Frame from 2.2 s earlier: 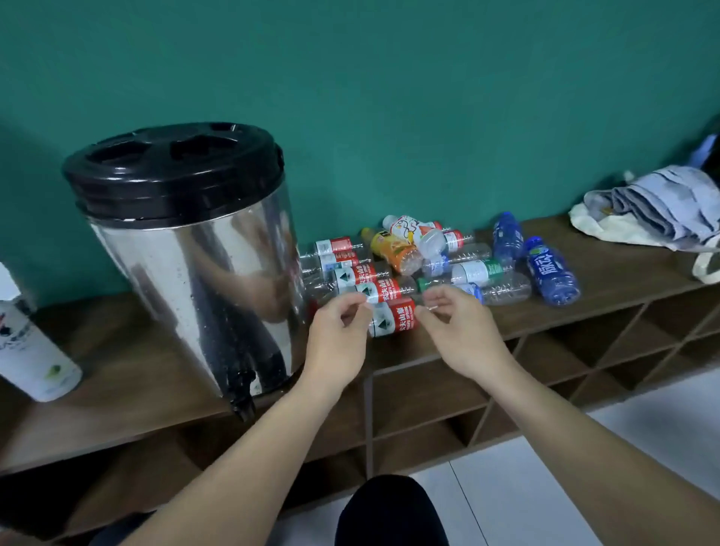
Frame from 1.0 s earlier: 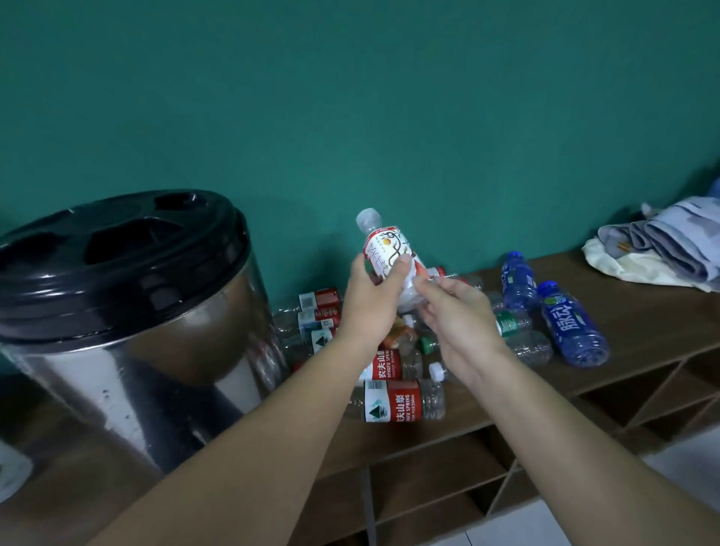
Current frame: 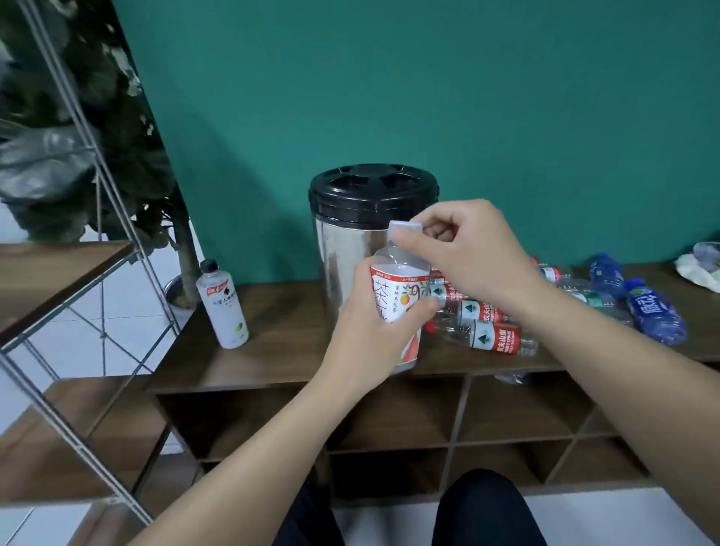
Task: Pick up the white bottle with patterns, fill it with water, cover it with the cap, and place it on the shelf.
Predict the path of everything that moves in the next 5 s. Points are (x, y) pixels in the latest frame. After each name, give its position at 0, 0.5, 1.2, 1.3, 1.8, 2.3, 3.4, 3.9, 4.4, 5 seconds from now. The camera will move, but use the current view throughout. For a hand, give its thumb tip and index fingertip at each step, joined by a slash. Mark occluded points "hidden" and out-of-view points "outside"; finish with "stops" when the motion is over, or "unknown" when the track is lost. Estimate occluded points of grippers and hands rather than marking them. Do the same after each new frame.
white patterned bottle: (398, 299) (392, 331) (394, 353) (399, 358) (413, 408) (386, 428) (370, 406) stops
white bottle cap: (404, 231) (396, 251) (400, 290) (404, 294) (428, 352) (418, 354) hidden hidden hidden hidden
black dispenser tap lever: (381, 354) (381, 354) (381, 354) (381, 354) (381, 354) (381, 354) (396, 354) stops
left hand: (434, 296)/(397, 262) (423, 323)/(401, 281) (422, 358)/(402, 313) (425, 366)/(409, 324) (440, 434)/(427, 391) (407, 457)/(398, 423) (393, 427)/(377, 399) (390, 423)/(376, 391) stops
right hand: (394, 227)/(410, 244) (390, 249)/(411, 265) (404, 290)/(389, 288) (412, 294)/(389, 286) (428, 359)/(429, 352) (422, 344)/(426, 348) (391, 346)/(385, 358) stops

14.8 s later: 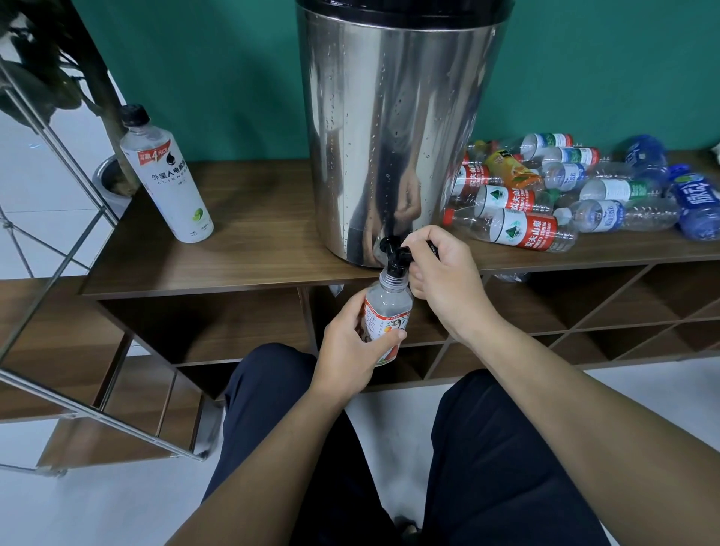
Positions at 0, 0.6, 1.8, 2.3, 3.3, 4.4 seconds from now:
white patterned bottle: (387, 314) (387, 312) (388, 308) (387, 309) (404, 318) (295, 263)
white bottle cap: hidden hidden hidden (448, 251) (441, 279) (284, 197)
black dispenser tap lever: (421, 250) (422, 250) (400, 233) (401, 243) stops
left hand: (402, 331)/(385, 289) (403, 329)/(383, 287) (406, 326)/(387, 292) (402, 329)/(385, 294) (416, 343)/(400, 300) (319, 281)/(290, 231)
right hand: (410, 240)/(405, 254) (411, 236)/(404, 252) (386, 235)/(392, 223) (441, 263)/(447, 244) (442, 287)/(433, 267) (255, 201)/(269, 173)

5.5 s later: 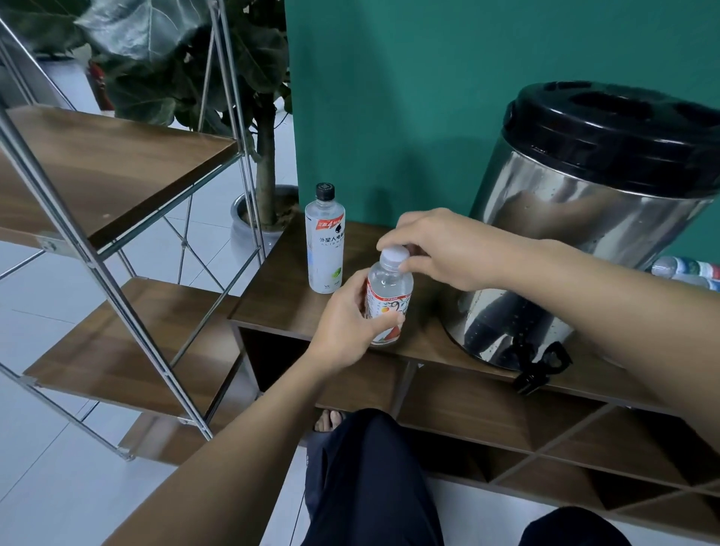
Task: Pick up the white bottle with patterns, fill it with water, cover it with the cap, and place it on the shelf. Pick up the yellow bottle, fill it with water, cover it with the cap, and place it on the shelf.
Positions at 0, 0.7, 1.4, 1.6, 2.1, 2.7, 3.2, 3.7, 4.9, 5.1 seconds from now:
white patterned bottle: (388, 298) (386, 296) (373, 265) (359, 241) (338, 200) (339, 194) stops
white bottle cap: (394, 256) (393, 253) (379, 229) (364, 206) (340, 167) (341, 159) stops
tall white bottle with black cap: (325, 240) (325, 240) (326, 238) (321, 223) (308, 186) stops
yellow juice bottle: (652, 290) (652, 290) (652, 290) (652, 290) (652, 290) (652, 290) (652, 290) (652, 290) (676, 280) (699, 259)
yellow bottle cap: hidden hidden hidden hidden hidden hidden hidden hidden (700, 246) outside
left hand: (405, 314)/(387, 275) (404, 313)/(383, 276) (338, 273)/(320, 244) (330, 258)/(318, 234) (318, 216)/(302, 194) (312, 213)/(298, 207) (422, 218)/(443, 225) outside (669, 273)/(661, 267) (698, 257)/(670, 258)
right hand: (401, 265)/(387, 258) (384, 259)/(397, 261) (359, 282)/(374, 258) (348, 256)/(360, 235) (333, 217)/(345, 211) (344, 208)/(350, 218) (439, 206)/(431, 210) outside (679, 297)/(700, 309) (703, 284)/outside

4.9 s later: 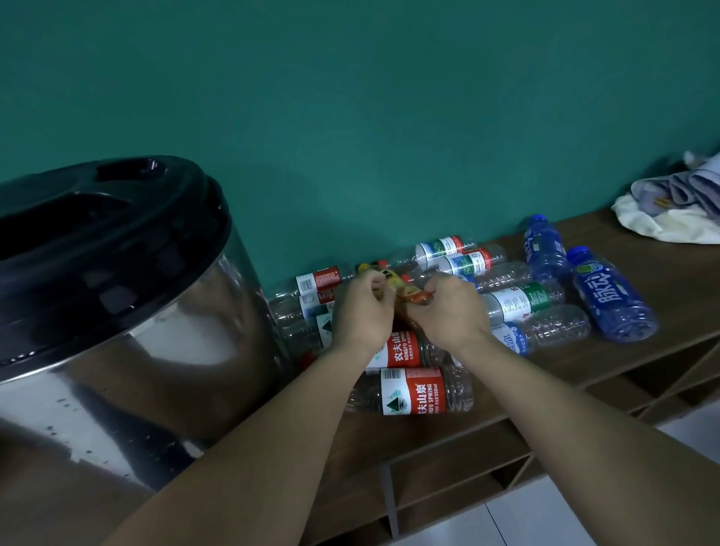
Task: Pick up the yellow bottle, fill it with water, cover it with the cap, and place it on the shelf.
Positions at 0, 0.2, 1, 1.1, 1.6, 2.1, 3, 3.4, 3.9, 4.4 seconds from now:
yellow juice bottle: (398, 288) (395, 266) (307, 468) (259, 504) outside outside outside outside outside outside
yellow bottle cap: (363, 269) (360, 235) (309, 271) (289, 284) (217, 397) (138, 521) outside outside outside (320, 455)
left hand: (389, 284)/(387, 277) (394, 265)/(379, 272) (365, 427)/(329, 401) (319, 469)/(276, 411) outside/(154, 487) outside outside outside outside outside
right hand: (410, 302)/(428, 308) (409, 290)/(426, 286) (274, 239)/(319, 288) (211, 260)/(273, 312) (3, 365)/(142, 432) (85, 490)/(181, 518) outside outside outside (319, 462)/(313, 437)

